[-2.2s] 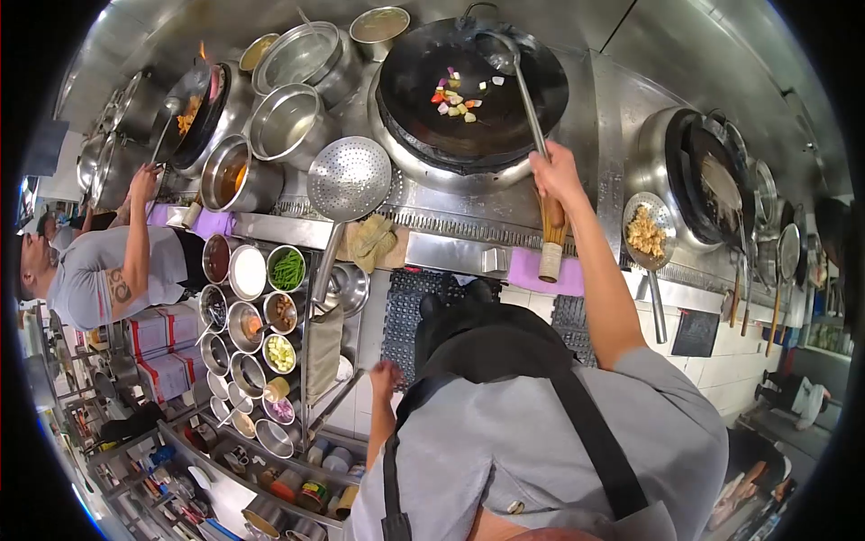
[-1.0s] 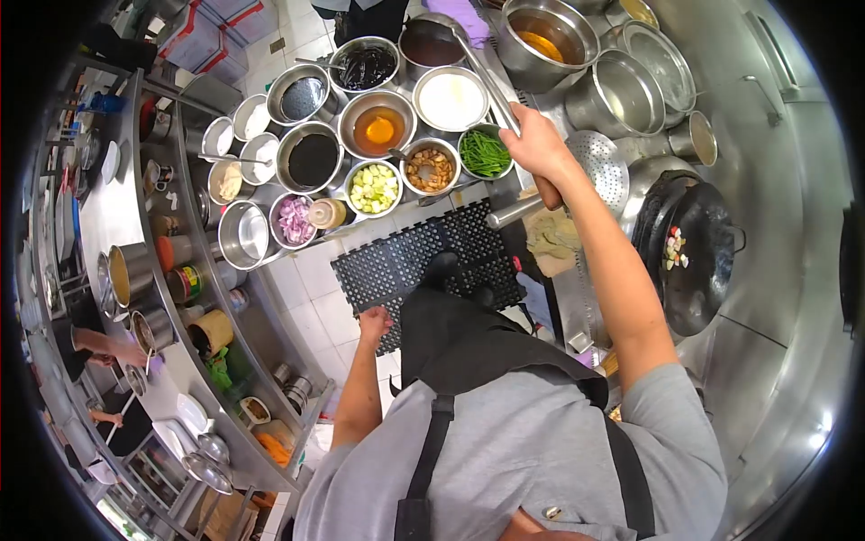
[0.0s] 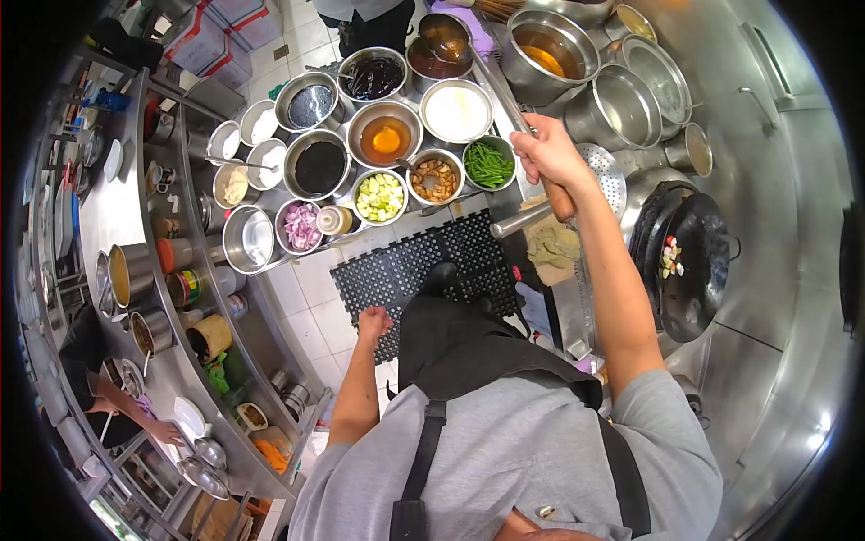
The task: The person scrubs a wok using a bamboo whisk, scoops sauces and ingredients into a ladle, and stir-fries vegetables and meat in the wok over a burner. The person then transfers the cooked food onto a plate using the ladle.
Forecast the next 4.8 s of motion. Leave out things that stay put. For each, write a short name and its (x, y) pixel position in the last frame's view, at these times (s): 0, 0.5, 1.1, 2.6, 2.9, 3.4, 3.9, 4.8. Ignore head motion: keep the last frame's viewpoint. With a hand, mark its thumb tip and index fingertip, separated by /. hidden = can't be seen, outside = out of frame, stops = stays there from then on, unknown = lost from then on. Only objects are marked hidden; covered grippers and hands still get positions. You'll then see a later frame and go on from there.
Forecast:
long steel ladle with wooden handle: (497, 95) (492, 99) (507, 93) (688, 290) (695, 340) (693, 341) (722, 183) (697, 147)
left hand: (383, 310)/(385, 311) (379, 316)/(382, 317) (379, 308)/(381, 309) (398, 324)/(398, 326) (424, 309)/(422, 315) (436, 306)/(434, 312) (445, 259)/(443, 266) (434, 267)/(435, 270)
right hand: (513, 137)/(511, 138) (501, 135)/(505, 141) (525, 126)/(514, 126) (683, 356)/(673, 326) (675, 372)/(674, 356) (664, 376)/(679, 367) (714, 203)/(713, 205) (701, 162)/(696, 163)

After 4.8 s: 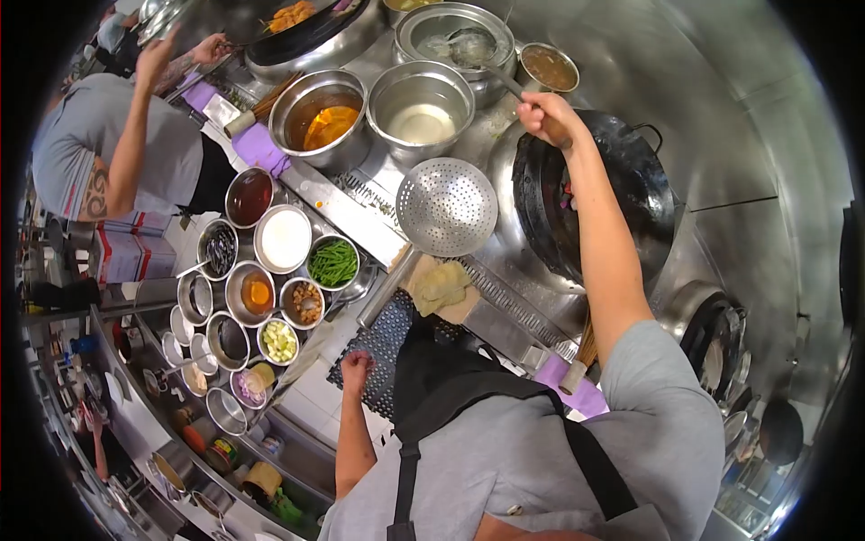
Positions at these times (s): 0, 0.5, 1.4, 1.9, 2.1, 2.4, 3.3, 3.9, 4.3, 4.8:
long steel ladle with wooden handle: (508, 83) (545, 106) (348, 253) (351, 255) (354, 257) (356, 260) (387, 274) (608, 276) (613, 260) (616, 252)
left hand: (365, 356)/(368, 358) (350, 381)/(354, 378) (290, 268)/(292, 269) (290, 266)/(291, 269) (288, 266)/(291, 270) (287, 266)/(291, 269) (336, 363)/(344, 365) (383, 400)/(384, 401) (395, 394)/(396, 394) (393, 398)/(393, 400)
right hand: (525, 95)/(520, 102) (569, 187)/(568, 162) (373, 338)/(364, 297) (369, 341)/(362, 301) (369, 345)/(364, 304) (371, 345)/(365, 305) (434, 371)/(406, 352) (616, 342)/(623, 313) (618, 329)/(632, 306) (618, 325)/(632, 304)

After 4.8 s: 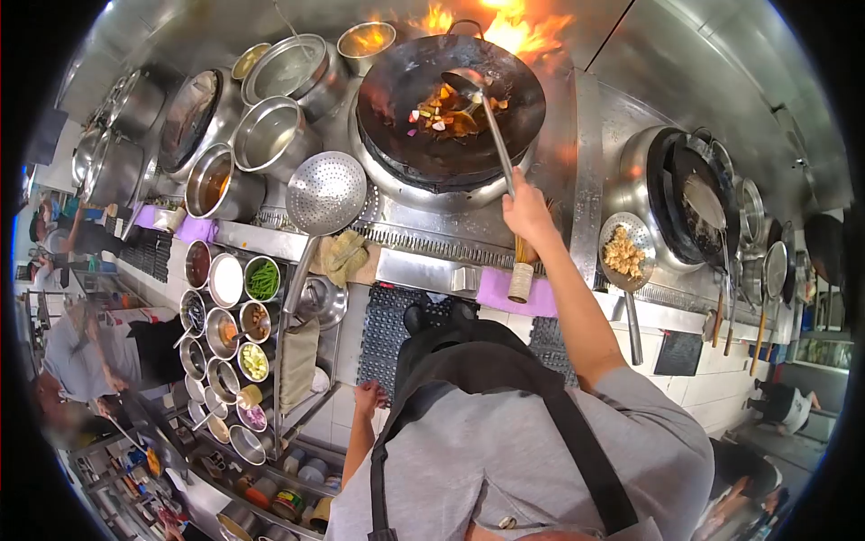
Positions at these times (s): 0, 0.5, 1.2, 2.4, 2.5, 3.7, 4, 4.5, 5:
long steel ladle with wooden handle: (499, 143) (503, 128) (491, 167) (474, 147) (470, 174) (471, 182) stops
olive green cloth: (345, 256) (345, 256) (345, 256) (345, 256) (345, 256) (345, 256) (322, 251) (348, 268) (369, 289)
perforated steel strainer: (626, 254) (626, 254) (626, 254) (626, 254) (626, 254) (627, 255) (628, 255) (583, 138) (601, 132)
fried meat pieces: (623, 253) (623, 253) (623, 253) (623, 253) (623, 253) (625, 256) (624, 256) (575, 138) (454, 110)
left hand: (376, 381)/(378, 383) (371, 371)/(373, 371) (392, 333)/(393, 330) (403, 341)/(400, 331) (368, 363)/(364, 354) (353, 266)/(349, 224) (318, 248)/(319, 228) (328, 252)/(359, 250) (351, 273)/(380, 272)
right hand: (507, 199)/(515, 173) (507, 182)/(520, 157) (502, 243)/(511, 207) (494, 203)/(500, 175) (499, 236)/(503, 198) (620, 333)/(634, 331) (599, 329)/(600, 330) (577, 263)/(584, 252) (586, 252)/(595, 238)

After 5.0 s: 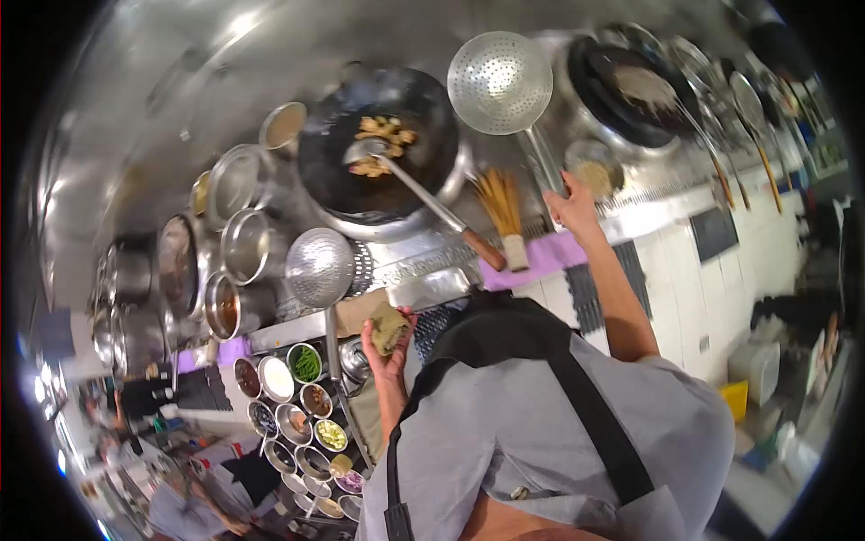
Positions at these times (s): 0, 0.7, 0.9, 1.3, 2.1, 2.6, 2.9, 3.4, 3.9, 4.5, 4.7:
long steel ladle with wooden handle: (422, 195) (422, 195) (413, 184) (428, 201) (431, 208) (429, 205) (430, 191) (434, 207) (432, 215) (424, 220) (424, 213)
black wok with loop handles: (378, 143) (378, 143) (378, 143) (375, 146) (371, 166) stops
olive green cloth: (388, 327) (379, 277) (375, 241) (391, 222) (395, 244) (395, 242) (400, 247) (394, 245) (393, 249) (390, 252) (391, 243)
perforated steel strainer: (501, 87) (600, 175) stops
left hand: (365, 321)/(389, 309) (351, 264)/(378, 257) (345, 227)/(372, 223) (380, 211)/(389, 211) (378, 228)/(385, 227) (381, 233)/(391, 230) (386, 238)/(394, 233) (377, 229)/(388, 227) (374, 236)/(384, 234) (370, 238)/(379, 235) (371, 228)/(382, 226)
right hand: (545, 197)/(549, 179) (494, 218)/(503, 197) (434, 222)/(434, 197) (465, 256)/(464, 223) (467, 248)/(459, 215) (469, 253)/(466, 221) (464, 236)/(460, 203) (468, 250)/(462, 216) (466, 261)/(463, 227) (453, 271)/(452, 235) (450, 263)/(450, 228)

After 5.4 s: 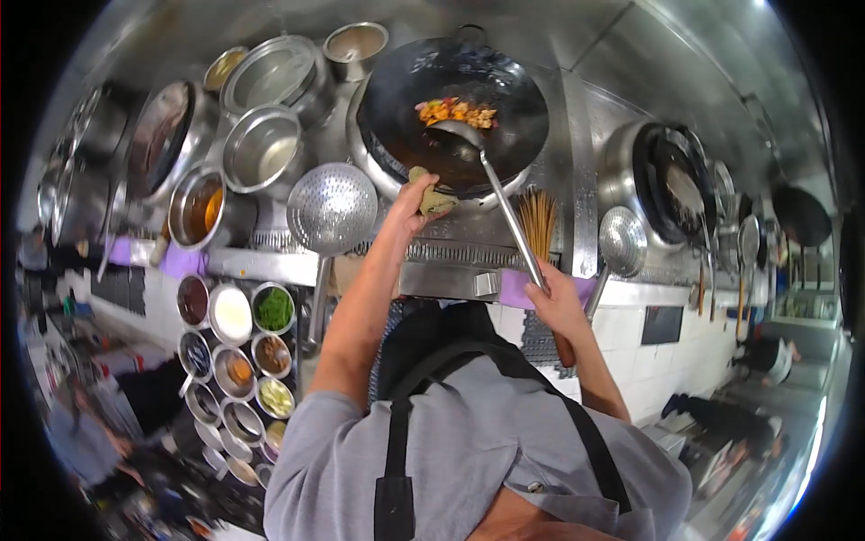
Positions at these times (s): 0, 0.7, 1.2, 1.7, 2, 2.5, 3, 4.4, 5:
long steel ladle with wooden handle: (507, 210) (240, 301) (212, 313) (204, 313) (213, 312) (432, 177) (524, 173) (506, 183) (509, 180)
black wok with loop handles: (456, 114) (452, 111) (452, 111) (452, 111) (452, 111) (452, 111) (452, 111) (454, 137) (454, 134)
olive green cloth: (434, 197) (358, 366) (343, 386) (340, 374) (345, 362) (377, 317) (408, 307) (433, 251) (438, 253)
fried meat pieces: (456, 114) (456, 114) (456, 114) (456, 114) (456, 114) (456, 114) (456, 114) (463, 96) (461, 93)
left hand: (435, 182)/(436, 183) (364, 359)/(353, 340) (347, 378)/(332, 362) (344, 367)/(331, 349) (351, 358)/(339, 336) (389, 317)/(366, 286) (423, 306)/(409, 276) (435, 225)/(438, 218) (438, 232)/(443, 226)
right hand: (528, 289)/(536, 258) (282, 308)/(276, 304) (240, 320)/(240, 308) (225, 320)/(228, 318) (228, 307)/(224, 313) (492, 248)/(462, 226) (539, 224)/(530, 206) (526, 254)/(534, 218) (530, 252)/(538, 216)

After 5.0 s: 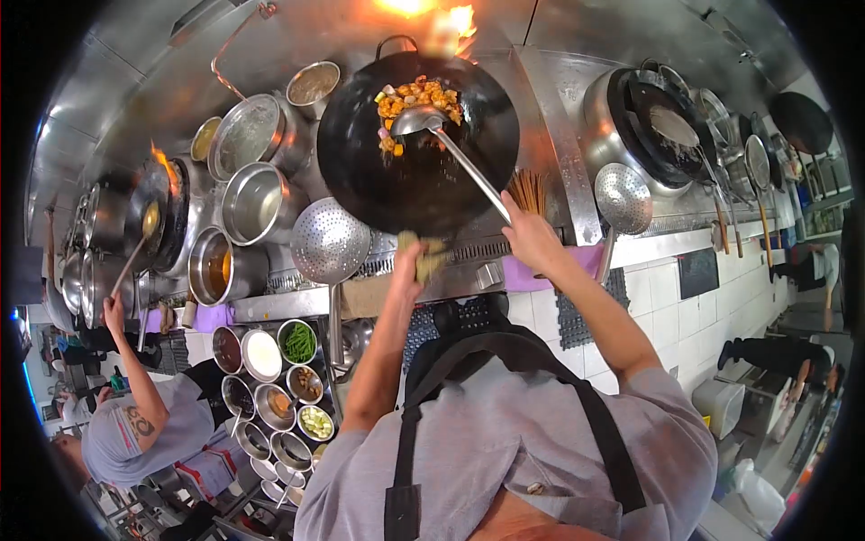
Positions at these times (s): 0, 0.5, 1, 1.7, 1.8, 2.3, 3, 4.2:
long steel ladle with wooden handle: (470, 170) (473, 189) (486, 202) (487, 209) (483, 203) (474, 214) (472, 214) (491, 217)
black wok with loop handles: (418, 142) (416, 139) (412, 145) (411, 145) (411, 142) (407, 148) (394, 148) (417, 132)
olive green cloth: (427, 257) (427, 221) (426, 231) (420, 234) (421, 226) (419, 237) (403, 231) (416, 217)
fried meat pieces: (416, 101) (417, 129) (425, 136) (417, 139) (421, 136) (420, 142) (428, 142) (417, 134)
left hand: (421, 238)/(427, 231) (421, 208)/(429, 207) (417, 213)/(424, 211) (414, 213)/(422, 212) (415, 208)/(422, 208) (411, 223)/(414, 220) (399, 211)/(403, 209) (409, 202)/(413, 200)
right hand: (510, 234)/(510, 196) (514, 237)/(509, 199) (532, 257)/(526, 217) (532, 266)/(526, 226) (526, 256)/(521, 218) (516, 272)/(515, 234) (515, 282)/(515, 243) (536, 276)/(534, 242)

